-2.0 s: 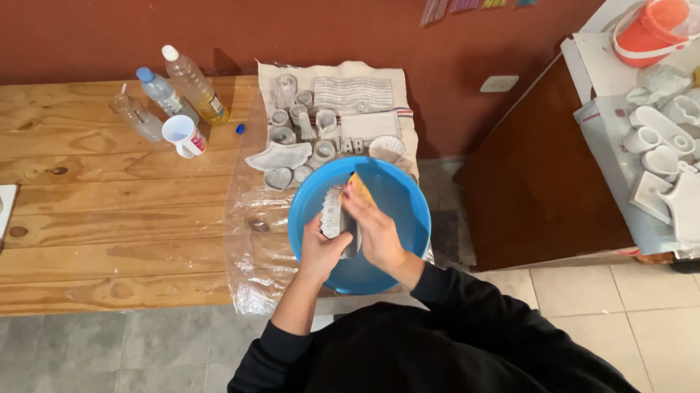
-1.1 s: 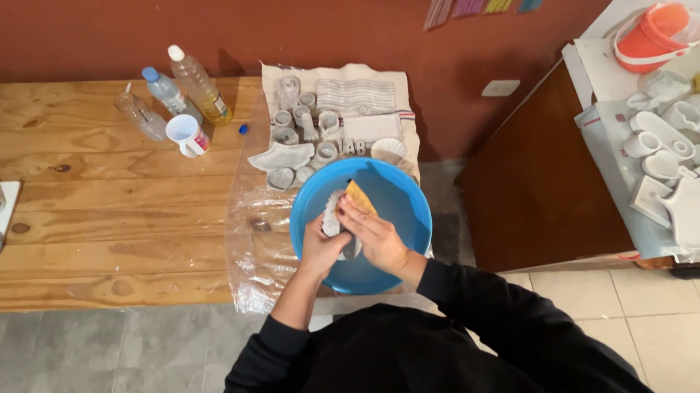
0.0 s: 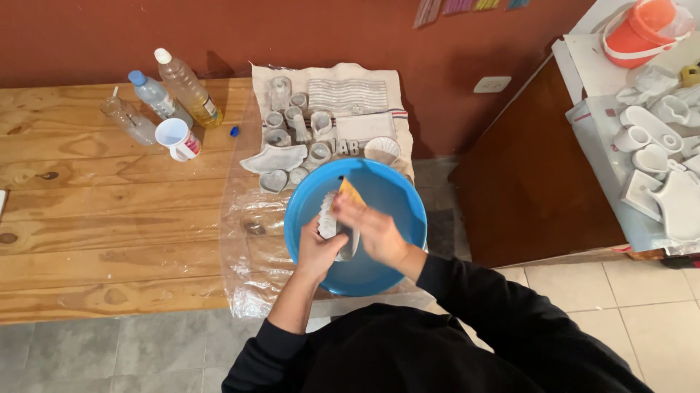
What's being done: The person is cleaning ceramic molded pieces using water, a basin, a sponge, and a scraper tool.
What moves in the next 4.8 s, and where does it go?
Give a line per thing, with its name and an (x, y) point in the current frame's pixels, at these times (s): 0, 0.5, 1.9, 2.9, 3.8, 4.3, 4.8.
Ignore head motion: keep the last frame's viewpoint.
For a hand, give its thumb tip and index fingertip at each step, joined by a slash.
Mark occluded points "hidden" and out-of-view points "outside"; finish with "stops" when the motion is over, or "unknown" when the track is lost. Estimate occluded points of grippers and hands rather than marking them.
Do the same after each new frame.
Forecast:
white scalloped ceramic dish: (338, 226) (337, 217) (337, 215) (341, 221) (343, 207) (343, 210) (345, 212)
black and yellow sandpaper sheet: (350, 195) (348, 192) (352, 209) (363, 210) (364, 206) (366, 207) (370, 211)
left hand: (345, 236)/(343, 218) (349, 232)/(346, 218) (353, 235)/(348, 220) (352, 238)/(349, 220) (361, 227)/(353, 203) (362, 230)/(352, 203) (364, 236)/(355, 207)
right hand: (367, 223)/(337, 211) (361, 218)/(342, 202) (363, 239)/(342, 225) (362, 208)/(357, 192) (370, 214)/(361, 192) (374, 219)/(365, 195) (374, 215)/(366, 194)

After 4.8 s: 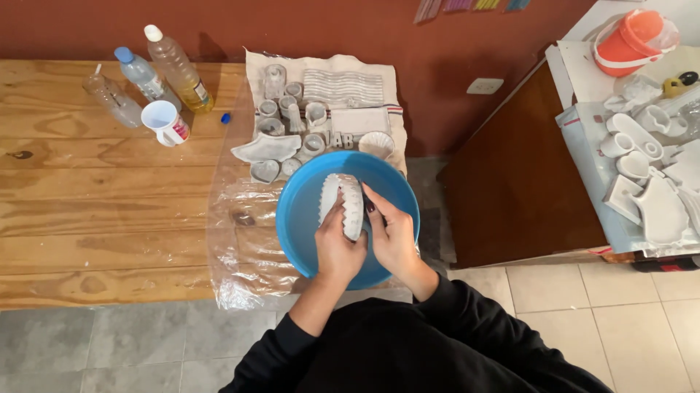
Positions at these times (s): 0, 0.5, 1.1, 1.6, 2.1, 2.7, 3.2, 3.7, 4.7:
black and yellow sandpaper sheet: (366, 203) (365, 212) hidden hidden hidden hidden hidden (358, 213) (365, 168)
left hand: (359, 229)/(351, 200) (357, 225)/(350, 197) (356, 225)/(350, 198) (357, 227)/(349, 200) (360, 225)/(349, 204) (362, 222)/(349, 200) (364, 221)/(348, 199) (358, 215)/(344, 197) (345, 229)/(339, 208)
right hand: (370, 208)/(364, 186) (372, 215)/(361, 191) (371, 220)/(360, 194) (370, 214)/(358, 187) (371, 215)/(360, 185) (371, 219)/(361, 192) (370, 218)/(361, 189) (369, 237)/(358, 211) (361, 199)/(345, 178)

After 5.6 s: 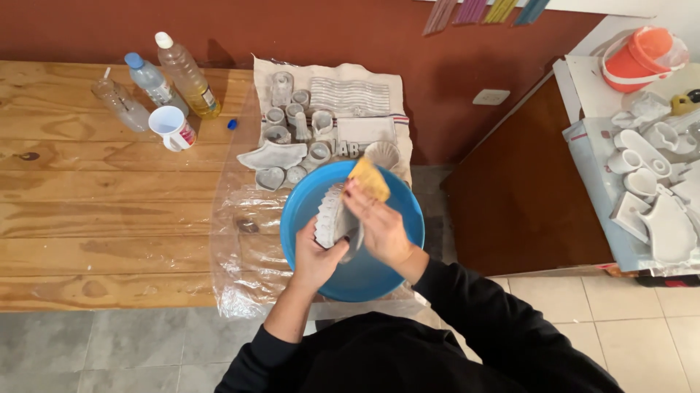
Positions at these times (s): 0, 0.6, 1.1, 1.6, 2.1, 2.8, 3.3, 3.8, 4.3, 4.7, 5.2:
white scalloped ceramic dish: (337, 218) (335, 218) (336, 219) (339, 220) (340, 222) (340, 220) (348, 218) (357, 211) (348, 227) (343, 232) (349, 219)
black and yellow sandpaper sheet: (369, 181) (366, 191) (366, 190) (372, 187) (375, 186) (373, 193) (381, 194) (355, 217) (368, 199) (362, 201) (369, 196)
left hand: (346, 238)/(342, 215) (345, 239)/(341, 217) (346, 237)/(343, 217) (348, 240)/(343, 217) (349, 239)/(345, 216) (349, 239)/(346, 215) (355, 243)/(353, 229) (365, 237)/(357, 209) (354, 238)/(347, 213) (353, 237)/(350, 211) (357, 241)/(354, 224)
right hand: (366, 215)/(348, 196) (361, 224)/(342, 209) (364, 221)/(347, 202) (370, 218)/(353, 196) (371, 216)/(355, 194) (371, 222)/(350, 205) (392, 200)/(386, 178) (372, 211)/(368, 197) (382, 215)/(373, 194) (363, 228)/(342, 211) (380, 214)/(368, 187)

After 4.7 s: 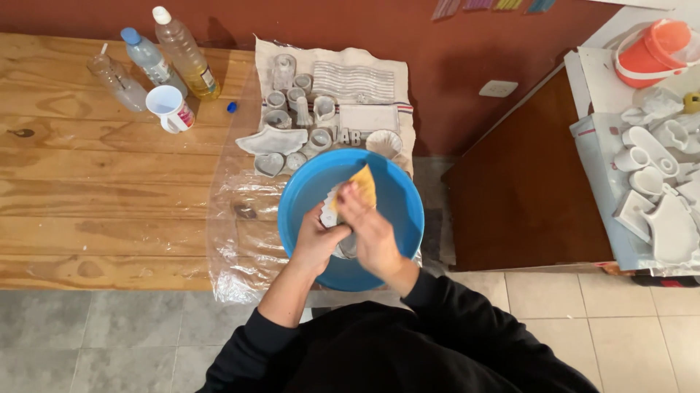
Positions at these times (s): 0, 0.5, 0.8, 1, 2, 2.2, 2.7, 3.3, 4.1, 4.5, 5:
white scalloped ceramic dish: (340, 221) (346, 208) (346, 210) (343, 209) (345, 214) (335, 213) (305, 224) (334, 221) (352, 210) (357, 210) (352, 215)
black and yellow sandpaper sheet: (360, 190) (367, 184) (367, 184) (367, 181) (370, 180) (353, 196) (353, 150) (362, 171) (362, 171) (362, 171) hidden
left hand: (350, 226)/(347, 199) (354, 231)/(351, 213) (354, 232)/(351, 211) (353, 231)/(351, 211) (353, 236)/(350, 219) (348, 231)/(345, 213) (304, 232)/(296, 211) (327, 213)/(326, 203) (352, 203)/(333, 198) (366, 226)/(359, 201) (368, 202)/(350, 189)
right hand: (360, 217)/(339, 200) (378, 204)/(367, 176) (377, 211)/(367, 181) (374, 215)/(362, 186) (376, 211)/(365, 182) (359, 228)/(340, 210) (356, 141)/(352, 130) (373, 204)/(370, 207) (365, 199)/(350, 201) (372, 200)/(358, 199) (370, 205)/(355, 206)

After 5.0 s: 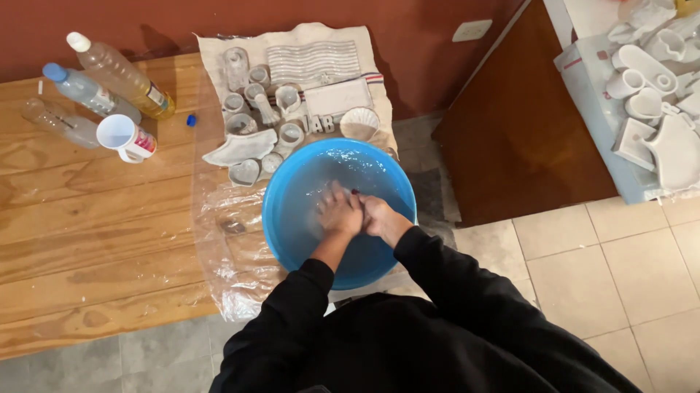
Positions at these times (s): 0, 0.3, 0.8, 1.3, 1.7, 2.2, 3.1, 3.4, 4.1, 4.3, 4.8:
white scalloped ceramic dish: (340, 210) (342, 213) (339, 214) (340, 216) (321, 232) (303, 232) (310, 224) (311, 224) (319, 216) (326, 214) (331, 210)
left hand: (354, 194)/(333, 182) (359, 247)/(356, 216) (302, 207)/(322, 195) (301, 211)/(313, 197) (292, 222)/(310, 210) (309, 250)/(291, 217) (313, 236)/(307, 213) (321, 238)/(313, 213) (345, 238)/(329, 209) (354, 237)/(334, 206) (372, 228)/(351, 200)
right hand: (357, 194)/(342, 199) (365, 195)/(348, 199) (369, 193)/(350, 195) (369, 199)/(349, 211) (356, 208)/(346, 210) (347, 203)/(348, 182) (366, 191)/(361, 178) (355, 197)/(352, 193) (343, 203)/(329, 186) (348, 205)/(337, 186) (363, 192)/(355, 184)

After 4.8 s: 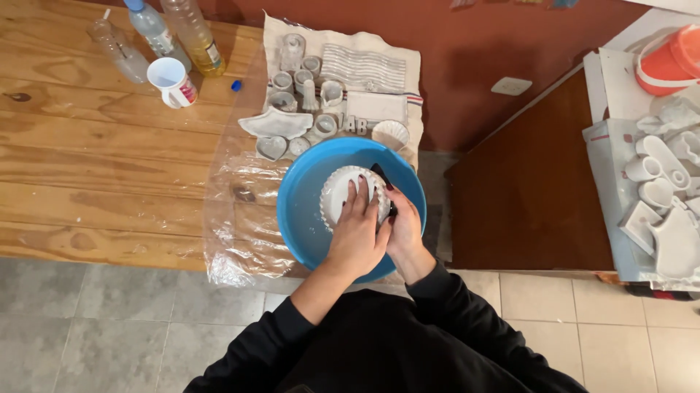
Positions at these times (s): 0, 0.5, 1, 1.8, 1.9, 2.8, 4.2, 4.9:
white scalloped ceramic dish: (353, 198) (350, 191) (337, 207) (337, 211) (336, 214) (339, 210) (335, 206) (333, 204)
black and yellow sandpaper sheet: (384, 188) (378, 200) (346, 182) (349, 176) (345, 179) (349, 175) (398, 183) (402, 191)
left hand: (388, 224)/(374, 194) (379, 226)/(364, 185) (345, 218)/(337, 187) (341, 212)/(337, 188) (337, 212)/(334, 188) (338, 213)/(337, 190) (336, 228)/(337, 205) (337, 226)/(337, 200)
right hand: (387, 190)/(381, 182) (387, 189)/(384, 178) (364, 201)/(348, 177) (355, 199)/(331, 183) (356, 196)/(330, 181) (367, 197)/(342, 177) (409, 179)/(407, 168) (415, 169)/(413, 175)

